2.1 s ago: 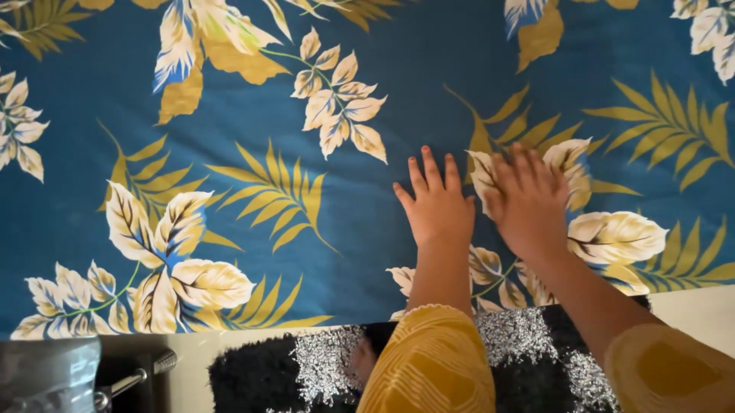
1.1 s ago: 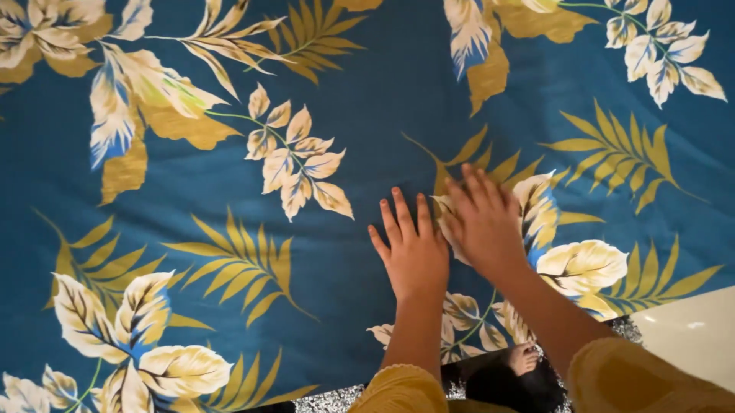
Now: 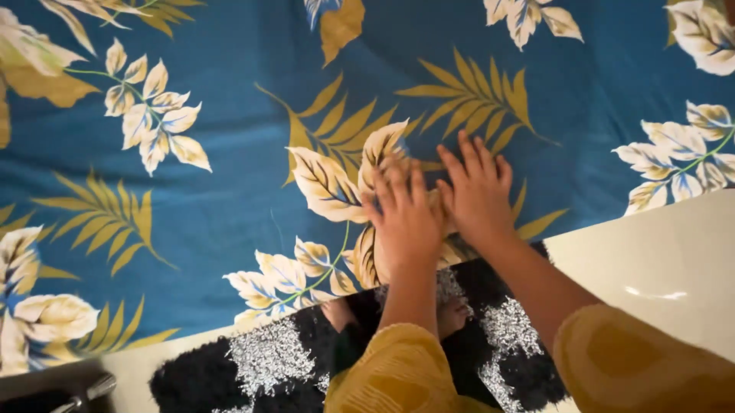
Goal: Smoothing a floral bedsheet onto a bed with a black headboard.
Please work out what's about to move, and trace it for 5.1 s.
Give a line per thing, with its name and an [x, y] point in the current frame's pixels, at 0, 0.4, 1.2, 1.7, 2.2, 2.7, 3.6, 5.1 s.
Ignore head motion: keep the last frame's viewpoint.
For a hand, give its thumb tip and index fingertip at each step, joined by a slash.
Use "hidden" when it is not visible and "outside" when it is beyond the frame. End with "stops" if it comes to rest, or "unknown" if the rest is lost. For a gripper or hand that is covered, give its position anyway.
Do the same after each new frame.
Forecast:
blue floral bedsheet: [339, 143] [328, 160] [331, 179] [342, 182] [347, 189] [354, 185] [372, 157] [397, 114]
left hand: [435, 192]/[412, 162] [422, 215]/[397, 181] [411, 261]/[393, 246] [417, 270]/[387, 235] [410, 267]/[392, 246] [448, 229]/[413, 211] [458, 198]/[430, 161] [512, 142]/[492, 103]
right hand: [443, 184]/[446, 148] [543, 190]/[565, 157] [531, 221]/[525, 201] [528, 213]/[514, 192] [536, 224]/[527, 205] [500, 205]/[492, 202] [672, 137]/[703, 105] [584, 76]/[589, 36]

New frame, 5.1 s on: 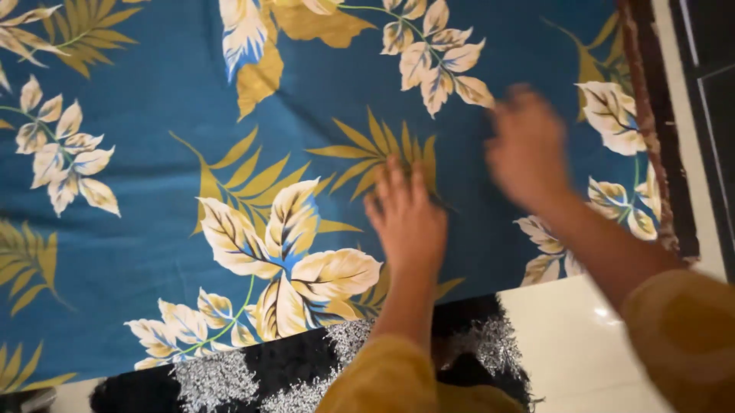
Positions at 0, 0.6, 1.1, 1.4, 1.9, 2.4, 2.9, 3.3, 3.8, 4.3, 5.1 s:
blue floral bedsheet: [316, 166] [310, 156] [319, 134] [322, 125] [302, 88] [314, 90] [345, 84] [372, 95] [370, 106] [374, 97] [401, 50]
left hand: [426, 201]/[407, 163] [422, 156]/[395, 125] [453, 156]/[411, 122] [473, 166]/[424, 125] [477, 169]/[424, 130] [522, 162]/[472, 140] [527, 147]/[485, 133] [532, 142]/[482, 129] [521, 140]/[461, 133] [485, 142]/[442, 146] [521, 15]/[470, 29]
right hand: [496, 143]/[499, 107] [507, 106]/[521, 58] [517, 124]/[500, 73] [512, 134]/[501, 69] [510, 138]/[497, 79] [520, 120]/[507, 71] [535, 116]/[511, 84] [529, 100]/[501, 64] [545, 51]/[524, 6] [493, 130]/[466, 105] outside

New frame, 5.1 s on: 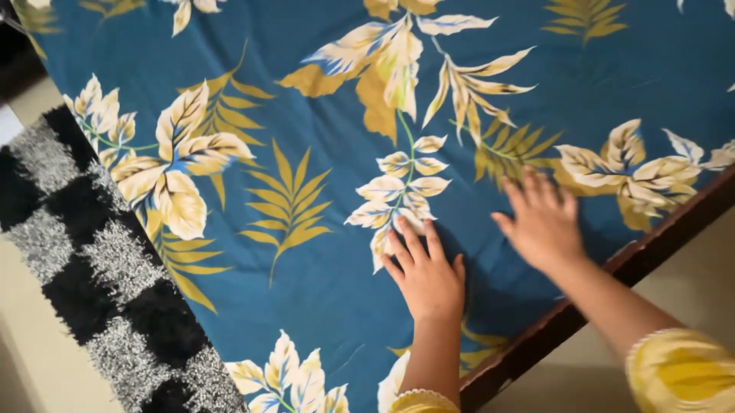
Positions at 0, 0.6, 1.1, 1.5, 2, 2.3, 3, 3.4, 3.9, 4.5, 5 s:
blue floral bedsheet: [385, 172] [405, 161] [406, 145] [416, 107] [407, 127] [407, 163] [479, 148] [466, 148] [468, 155] [490, 150] [493, 111]
left hand: [460, 257]/[424, 217] [474, 256]/[451, 218] [620, 270]/[599, 257] [657, 308]/[601, 259] [625, 273]/[591, 252] [630, 287]/[595, 261] [619, 270]/[606, 255] [596, 285]/[580, 267] [603, 280]/[588, 263] [675, 258]/[640, 232] [649, 172]/[614, 143]
right hand: [494, 215]/[506, 177] [546, 211]/[544, 177] [642, 226]/[645, 222] [649, 267]/[623, 255] [610, 267]/[605, 256] [656, 269]/[604, 246] [672, 246]/[641, 230] [664, 259]/[620, 241] [648, 268]/[614, 241] [636, 155]/[625, 127] [716, 102]/[719, 68]

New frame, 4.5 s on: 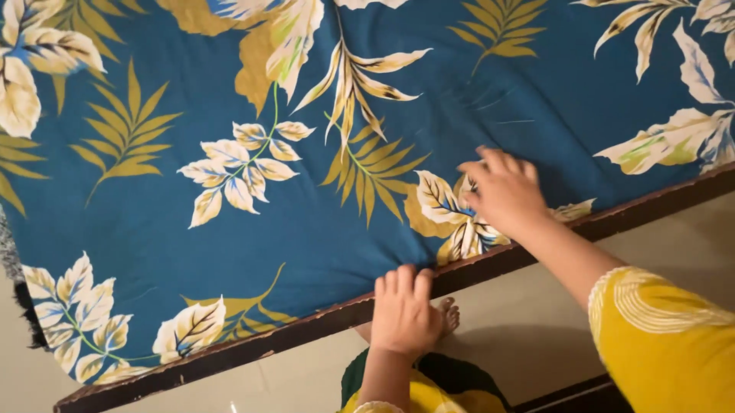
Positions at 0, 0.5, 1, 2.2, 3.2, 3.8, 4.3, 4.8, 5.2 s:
blue floral bedsheet: [333, 149] [356, 110] [356, 75] outside outside outside outside outside outside
left hand: [443, 301]/[427, 270] [460, 219]/[440, 181] [399, 125]/[371, 90] outside outside outside outside outside outside
right hand: [471, 198]/[473, 168] [570, 172]/[587, 139] [471, 101]/[475, 60] outside outside outside outside outside outside

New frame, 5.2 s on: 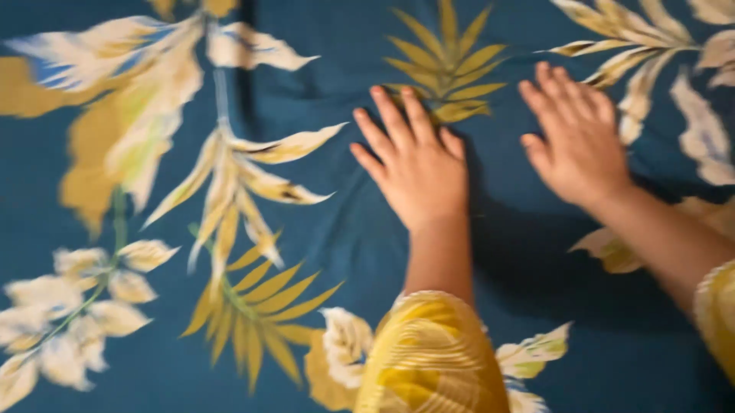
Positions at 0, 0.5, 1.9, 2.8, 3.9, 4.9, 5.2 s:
blue floral bedsheet: [362, 206] [424, 145] [433, 93] [387, 107] [497, 316] [520, 268] [537, 253]
left hand: [441, 133]/[399, 92] [454, 127]/[416, 83] [450, 120]/[413, 76] [446, 123]/[407, 78] [588, 286]/[570, 244] [591, 334]/[578, 293] [592, 331]/[578, 290]
right hand: [526, 138]/[527, 83] [524, 143]/[527, 87] outside outside [621, 281]/[647, 241] [681, 202]/[708, 160] [614, 318]/[614, 274]

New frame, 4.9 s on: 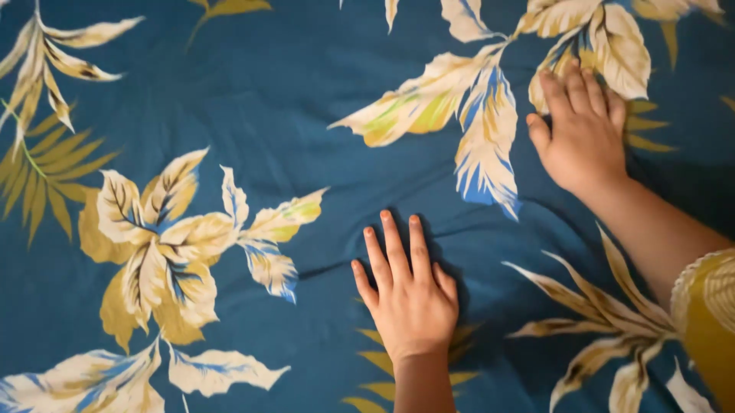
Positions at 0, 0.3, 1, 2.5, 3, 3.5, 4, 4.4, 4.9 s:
blue floral bedsheet: [367, 201] [368, 177] [362, 144] [298, 151] [247, 184] [242, 162] [209, 158] [249, 179] [279, 181]
left hand: [434, 263]/[412, 216] [435, 259]/[411, 212] [432, 261]/[408, 213] [433, 260]/[394, 222] [318, 193]/[269, 149] [287, 129]/[234, 91] [283, 123]/[233, 96] [324, 143]/[297, 116] [340, 146]/[296, 113]
right hand: [531, 124]/[546, 75] [455, 243]/[443, 191] [407, 109]/[403, 64] [313, 154]/[312, 105] [316, 147]/[311, 99] [317, 142]/[309, 95] [319, 142]/[310, 97] [324, 135]/[314, 86] [377, 115]/[373, 56]

